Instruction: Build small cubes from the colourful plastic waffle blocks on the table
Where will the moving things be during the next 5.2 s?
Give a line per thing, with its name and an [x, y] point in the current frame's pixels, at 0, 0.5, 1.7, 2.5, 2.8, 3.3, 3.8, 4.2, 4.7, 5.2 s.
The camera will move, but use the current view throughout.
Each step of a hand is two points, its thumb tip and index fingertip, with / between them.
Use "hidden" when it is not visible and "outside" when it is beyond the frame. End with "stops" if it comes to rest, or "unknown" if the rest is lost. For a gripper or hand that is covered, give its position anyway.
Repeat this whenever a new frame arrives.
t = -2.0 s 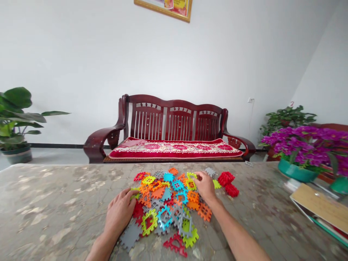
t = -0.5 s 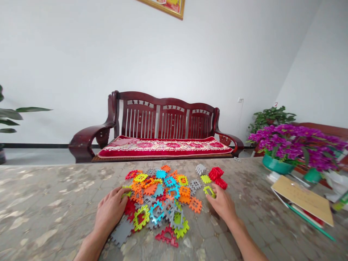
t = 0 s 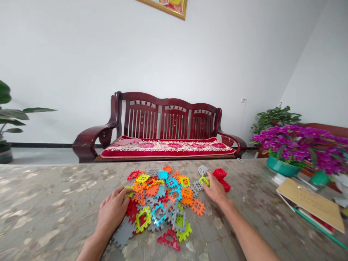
right hand: [206, 184]/[206, 172] [207, 187]/[207, 175] [202, 181]/[203, 169] [209, 186]/[212, 178] [209, 186]/[211, 181] [209, 183]/[208, 178] [193, 188]/[189, 183] [189, 191]/[184, 189] [191, 191]/[185, 190] [187, 187]/[186, 187]

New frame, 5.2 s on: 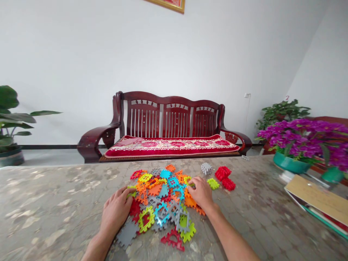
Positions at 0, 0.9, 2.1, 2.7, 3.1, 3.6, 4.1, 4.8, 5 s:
yellow-green open waffle block: [188, 180] [190, 182] [193, 183] [188, 184] [187, 184] [187, 184] [188, 182] [213, 180] [214, 181]
right hand: [190, 186]/[189, 186] [201, 180]/[199, 181] [198, 182]/[196, 178] [192, 190]/[191, 180] [187, 191]/[190, 177] [186, 190]/[190, 181] [188, 187]/[191, 178] [215, 183]/[218, 175] [214, 184]/[217, 178]

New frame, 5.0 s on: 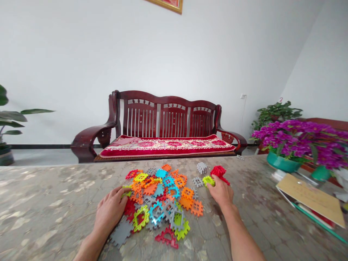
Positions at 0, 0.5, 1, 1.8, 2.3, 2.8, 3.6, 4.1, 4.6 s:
right hand: [209, 183]/[212, 177] [208, 183]/[211, 179] [186, 197]/[184, 186] [166, 219]/[159, 200] [180, 184]/[179, 177] [183, 186]/[180, 186] [187, 182]/[182, 180] [189, 182]/[184, 180] [185, 182]/[181, 181]

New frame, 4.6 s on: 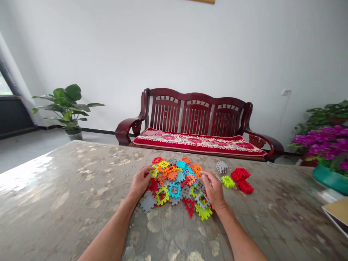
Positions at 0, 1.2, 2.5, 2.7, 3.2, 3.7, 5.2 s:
grey open-frame waffle block: [202, 200] [201, 199] [201, 198] [202, 196] [206, 197] [222, 170] [222, 165]
right hand: [204, 176]/[199, 174] [205, 206]/[203, 197] [203, 204]/[201, 194] [206, 203]/[202, 192] [209, 203]/[203, 192] [220, 177]/[222, 166] [224, 167]/[227, 161]

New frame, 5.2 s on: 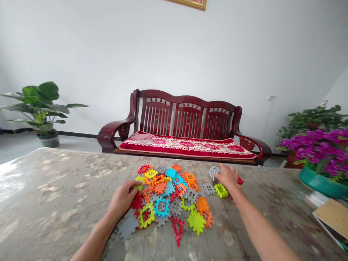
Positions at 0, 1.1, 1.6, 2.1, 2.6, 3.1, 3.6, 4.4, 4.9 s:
grey perforated waffle block: [176, 208] [176, 208] [176, 208] [176, 208] [177, 206] [190, 194] [192, 193] [189, 196] [189, 196]
solid grey waffle block: [128, 225] [128, 225] [128, 225] [128, 225] [128, 225] [128, 225] [128, 225] [128, 225] [133, 212]
right hand: [217, 174]/[220, 167] [210, 192]/[207, 182] [194, 201]/[191, 189] [184, 205]/[181, 203] [178, 211]/[176, 205] [193, 201]/[189, 188] [191, 197]/[195, 184] [147, 230]/[138, 217] [142, 216]/[134, 208]

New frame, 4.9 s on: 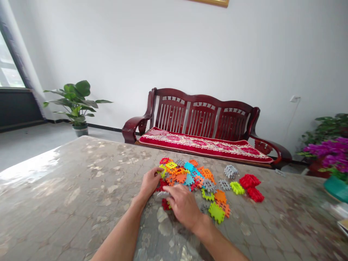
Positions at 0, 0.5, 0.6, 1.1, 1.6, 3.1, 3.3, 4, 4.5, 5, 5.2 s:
solid grey waffle block: [163, 193] [204, 180] [203, 180] [202, 181] [211, 171] [231, 169] stops
blue open-frame waffle block: [186, 193] [186, 193] [186, 193] [186, 193] [186, 193] [186, 193] [185, 198] [204, 183] [201, 182] [201, 182] hidden
light grey waffle block: hidden hidden hidden hidden hidden hidden hidden [176, 187] [176, 187] [176, 184] [188, 181]
right hand: [170, 197]/[163, 190] [205, 184]/[203, 175] [204, 187]/[202, 175] [202, 187]/[200, 180] [213, 177]/[214, 167] [189, 206]/[183, 187] [187, 209]/[179, 191] [205, 183]/[202, 175] [184, 198]/[177, 191] [180, 188]/[177, 189] [194, 179]/[189, 175]

